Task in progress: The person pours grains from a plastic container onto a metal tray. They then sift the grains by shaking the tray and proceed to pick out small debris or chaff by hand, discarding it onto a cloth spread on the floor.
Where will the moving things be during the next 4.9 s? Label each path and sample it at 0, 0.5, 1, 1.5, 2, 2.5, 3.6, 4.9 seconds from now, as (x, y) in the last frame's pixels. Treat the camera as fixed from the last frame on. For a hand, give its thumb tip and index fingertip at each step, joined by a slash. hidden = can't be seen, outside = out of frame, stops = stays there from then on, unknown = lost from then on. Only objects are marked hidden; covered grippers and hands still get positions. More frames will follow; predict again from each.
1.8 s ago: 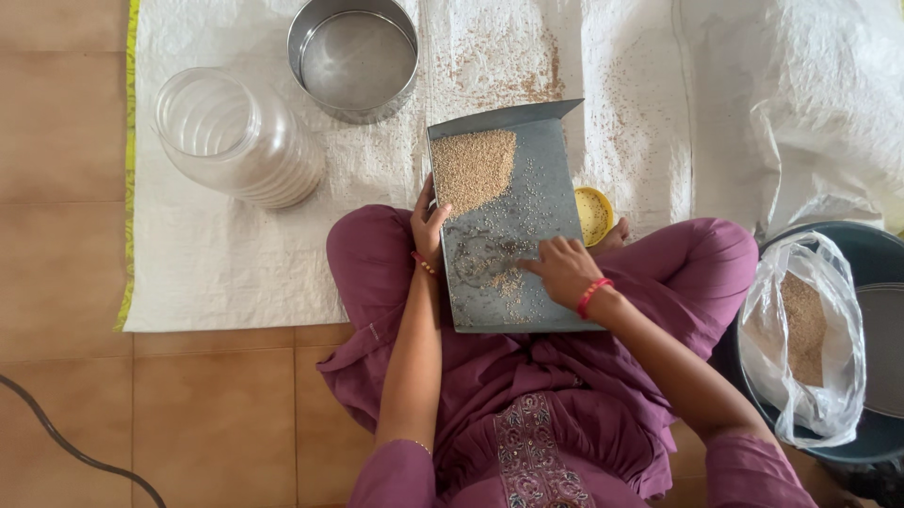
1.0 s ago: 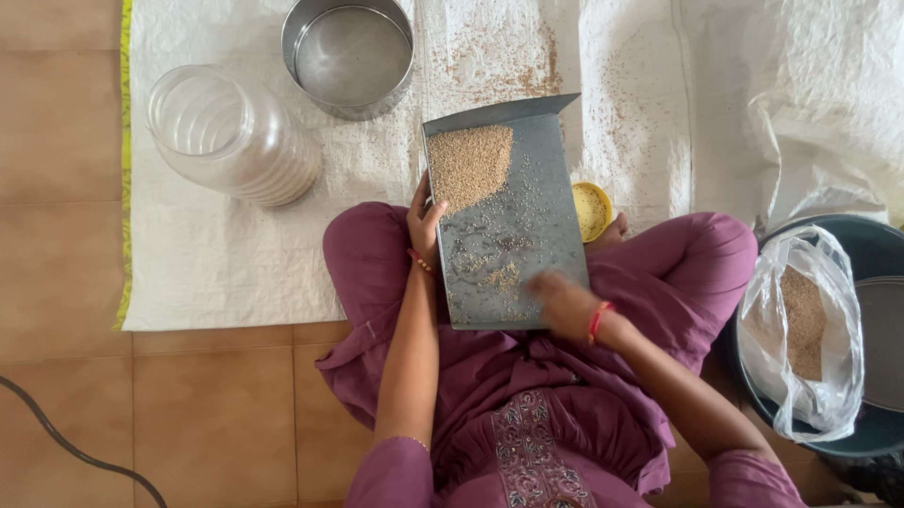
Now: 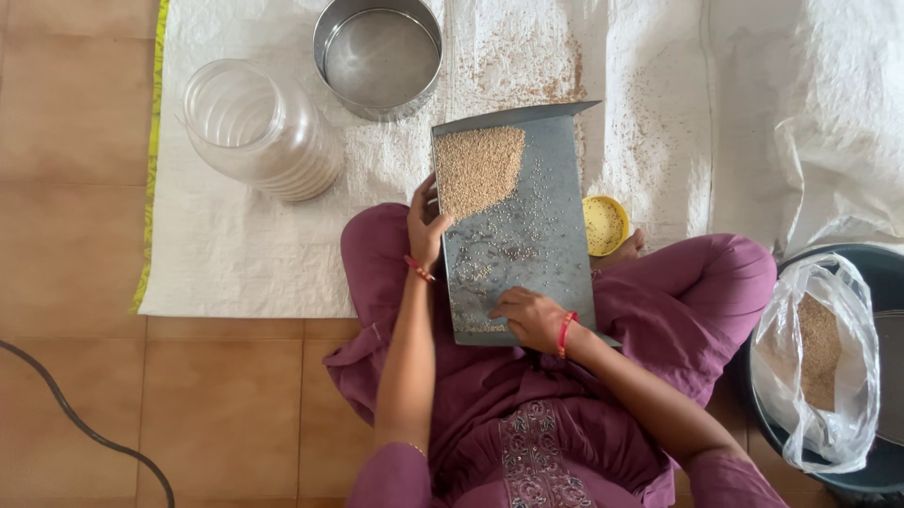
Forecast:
left hand: (449, 212)/(435, 172) (446, 187)/(442, 166) (442, 194)/(427, 154) stops
right hand: (512, 320)/(493, 318) (488, 343)/(474, 343) (509, 298)/(486, 274) (482, 301)/(461, 280) (524, 277)/(493, 258) (565, 260)/(540, 245) (578, 267)/(559, 252) (595, 269)/(563, 251)

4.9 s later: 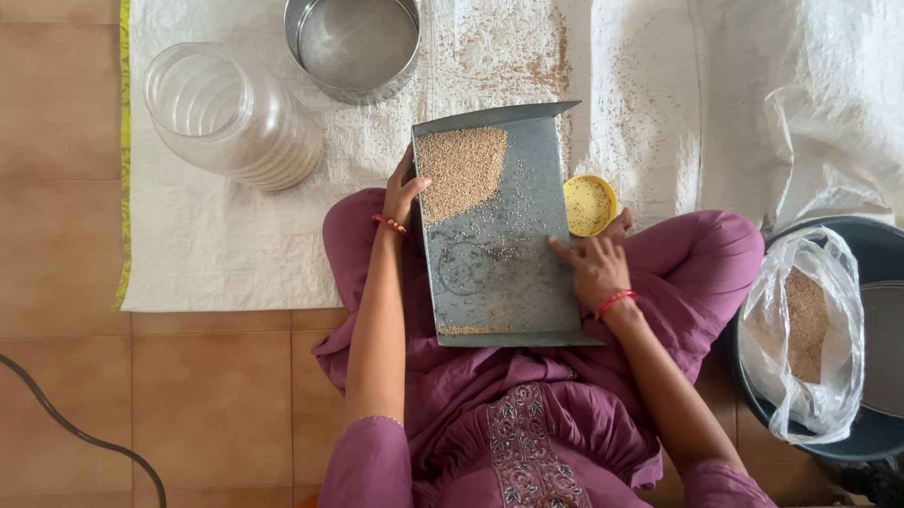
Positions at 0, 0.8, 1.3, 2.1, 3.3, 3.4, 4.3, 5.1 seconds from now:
right hand: (585, 257)/(552, 239) (607, 211)/(600, 206) (576, 242)/(566, 220) (539, 241)/(537, 228) (517, 247)/(502, 227) (500, 302)/(474, 293) (559, 223)/(540, 213) (606, 242)/(574, 211)

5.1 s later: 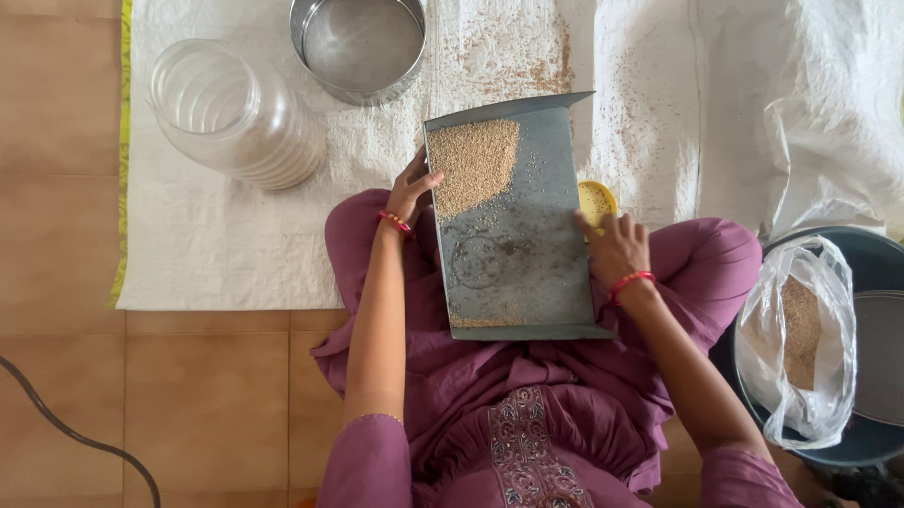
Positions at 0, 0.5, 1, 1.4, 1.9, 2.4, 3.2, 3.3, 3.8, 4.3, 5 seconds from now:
right hand: (608, 243)/(577, 213) (561, 218)/(569, 175) (536, 220)/(522, 199) (525, 221)/(496, 218) (535, 169)/(517, 176) (557, 198)/(541, 192) (559, 218)/(548, 208) (537, 236)/(523, 216) (497, 272)/(492, 266) (480, 273)/(482, 271) (604, 208)/(604, 196)

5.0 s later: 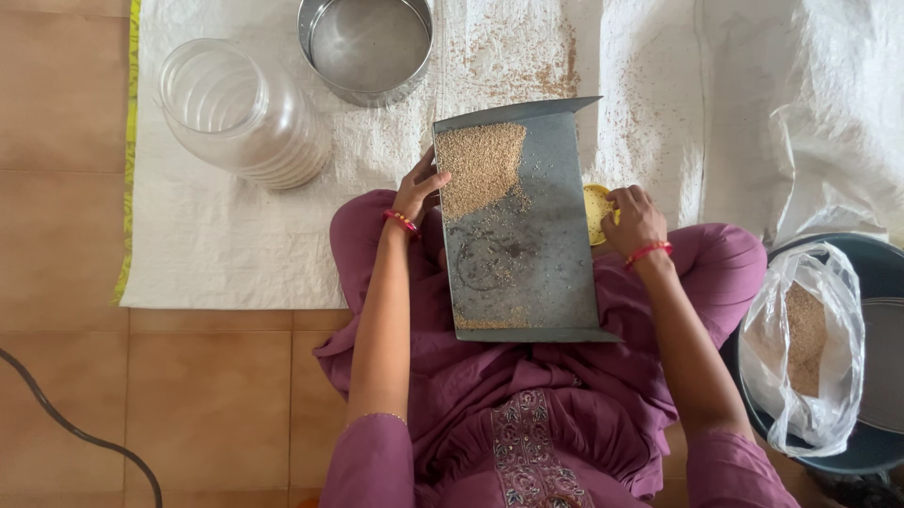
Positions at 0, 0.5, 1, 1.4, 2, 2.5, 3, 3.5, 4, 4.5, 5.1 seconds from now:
right hand: (609, 211)/(609, 199) (513, 313)/(485, 298) (507, 286)/(484, 271) (530, 227)/(498, 222) (534, 219)/(514, 204) (505, 221)/(481, 214) (490, 264)/(472, 262) (491, 259)/(486, 267) (481, 291)/(481, 288) (481, 286)/(484, 285) (553, 227)/(556, 227)

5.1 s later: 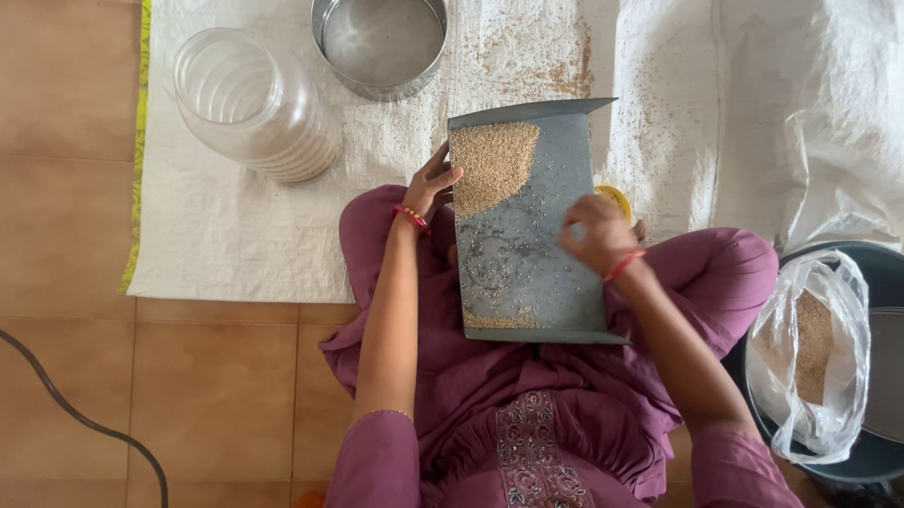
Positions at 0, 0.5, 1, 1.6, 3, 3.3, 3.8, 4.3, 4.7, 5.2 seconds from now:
right hand: (564, 229)/(567, 230) (584, 235)/(572, 221) (557, 177)/(542, 166) (581, 188)/(567, 190) (515, 295)/(514, 291) (515, 290)/(517, 286) (523, 291)/(521, 286) (523, 290)/(523, 285) (613, 224)/(616, 227) (535, 284)/(539, 283)

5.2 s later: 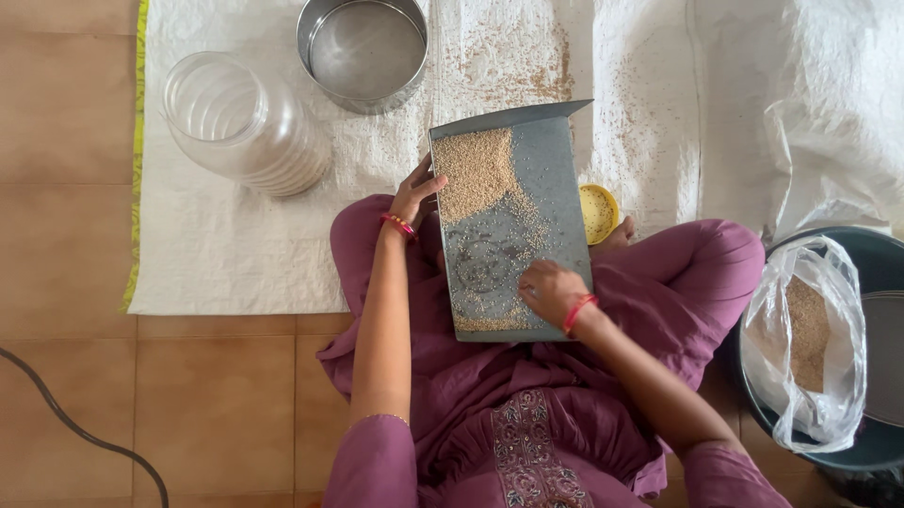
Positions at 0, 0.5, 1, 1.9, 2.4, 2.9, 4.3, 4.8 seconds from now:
right hand: (523, 286)/(526, 284) (511, 293)/(514, 290) (549, 261)/(556, 264) (531, 308)/(511, 293) (531, 251)/(512, 237) (512, 243)/(481, 235) (550, 262)/(506, 262) (534, 178)/(529, 150)

